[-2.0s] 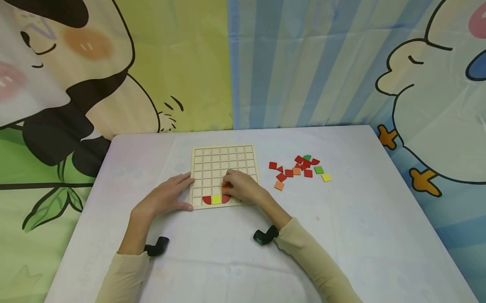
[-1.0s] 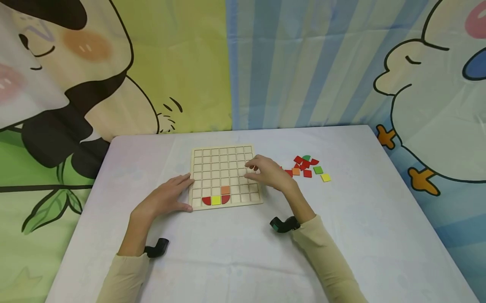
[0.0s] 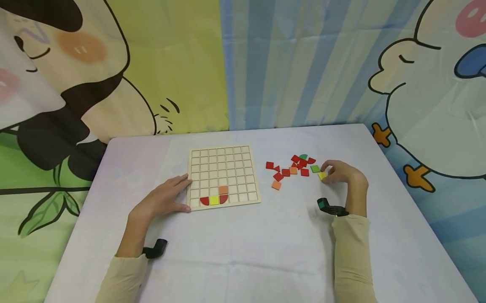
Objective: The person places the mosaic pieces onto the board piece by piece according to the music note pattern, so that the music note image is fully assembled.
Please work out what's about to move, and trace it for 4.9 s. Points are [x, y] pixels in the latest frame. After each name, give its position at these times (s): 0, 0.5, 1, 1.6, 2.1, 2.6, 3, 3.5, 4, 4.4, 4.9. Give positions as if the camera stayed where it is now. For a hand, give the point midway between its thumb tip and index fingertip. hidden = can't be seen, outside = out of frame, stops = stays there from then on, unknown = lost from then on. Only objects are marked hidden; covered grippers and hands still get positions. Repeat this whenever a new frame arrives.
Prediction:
yellow square tile: [322, 175] [322, 173] [321, 174] [321, 172] [311, 154] [235, 178] [214, 190] stops
right hand: [321, 177] [320, 176] [320, 176] [322, 176] [310, 157] [231, 182] [209, 192] [208, 193] [210, 192] [238, 169] [276, 180]

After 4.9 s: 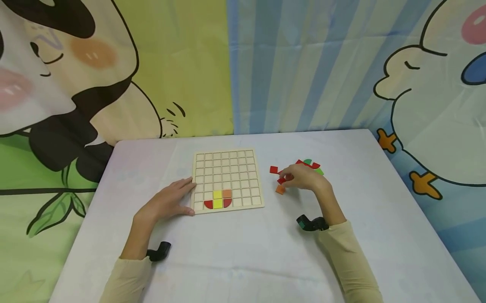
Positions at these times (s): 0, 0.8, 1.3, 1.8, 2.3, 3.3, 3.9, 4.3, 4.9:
orange square tile: [280, 190] [279, 189] [275, 178] [259, 172] [215, 184] [208, 194] stops
right hand: [280, 184] [278, 193] [273, 181] [256, 173] [212, 187] [203, 196] [202, 194] [232, 160] [285, 136]

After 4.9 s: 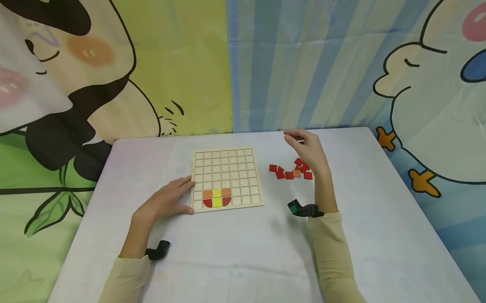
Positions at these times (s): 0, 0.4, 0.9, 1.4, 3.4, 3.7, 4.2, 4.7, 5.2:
light green square tile: [318, 170] [318, 170] [318, 170] [318, 170] [317, 169] [317, 170] [317, 169] [317, 168] [321, 155]
right hand: [284, 134] [296, 137] [315, 146] [318, 152] [317, 171] [317, 171] [317, 171] [318, 171] [320, 157]

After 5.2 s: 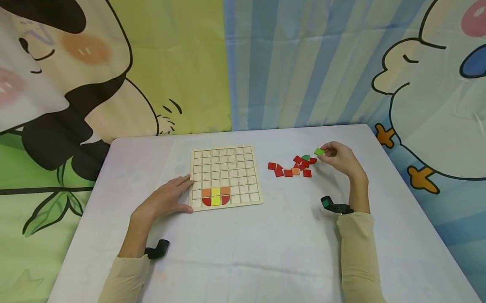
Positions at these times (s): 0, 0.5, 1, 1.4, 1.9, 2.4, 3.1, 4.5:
light green square tile: [320, 152] [274, 158] [227, 176] [224, 181] stops
right hand: [319, 155] [274, 160] [225, 179] [221, 183] [221, 184] [221, 184] [243, 163] [305, 153]

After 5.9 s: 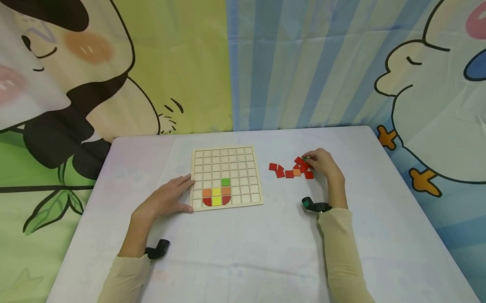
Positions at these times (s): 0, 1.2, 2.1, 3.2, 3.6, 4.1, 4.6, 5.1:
dark green quarter-circle tile: [307, 158] [307, 160] [305, 158] [306, 157] [308, 155] [288, 147] [248, 160] [215, 180]
right hand: [303, 159] [306, 158] [304, 159] [303, 159] [304, 157] [285, 151] [245, 163] [210, 182]

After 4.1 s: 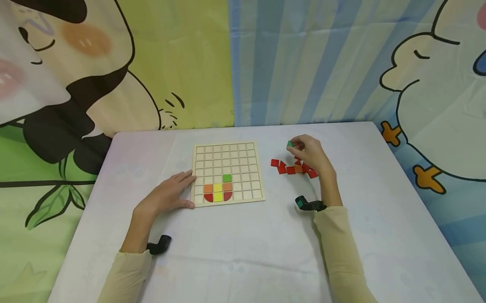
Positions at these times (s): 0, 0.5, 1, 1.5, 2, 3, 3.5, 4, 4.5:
dark green quarter-circle tile: [290, 144] [250, 156] [216, 176] [210, 179] [209, 180] [208, 179] [216, 177] stops
right hand: [287, 147] [246, 160] [212, 179] [210, 179] [207, 182] [207, 182] [211, 182] [213, 183] [231, 168]

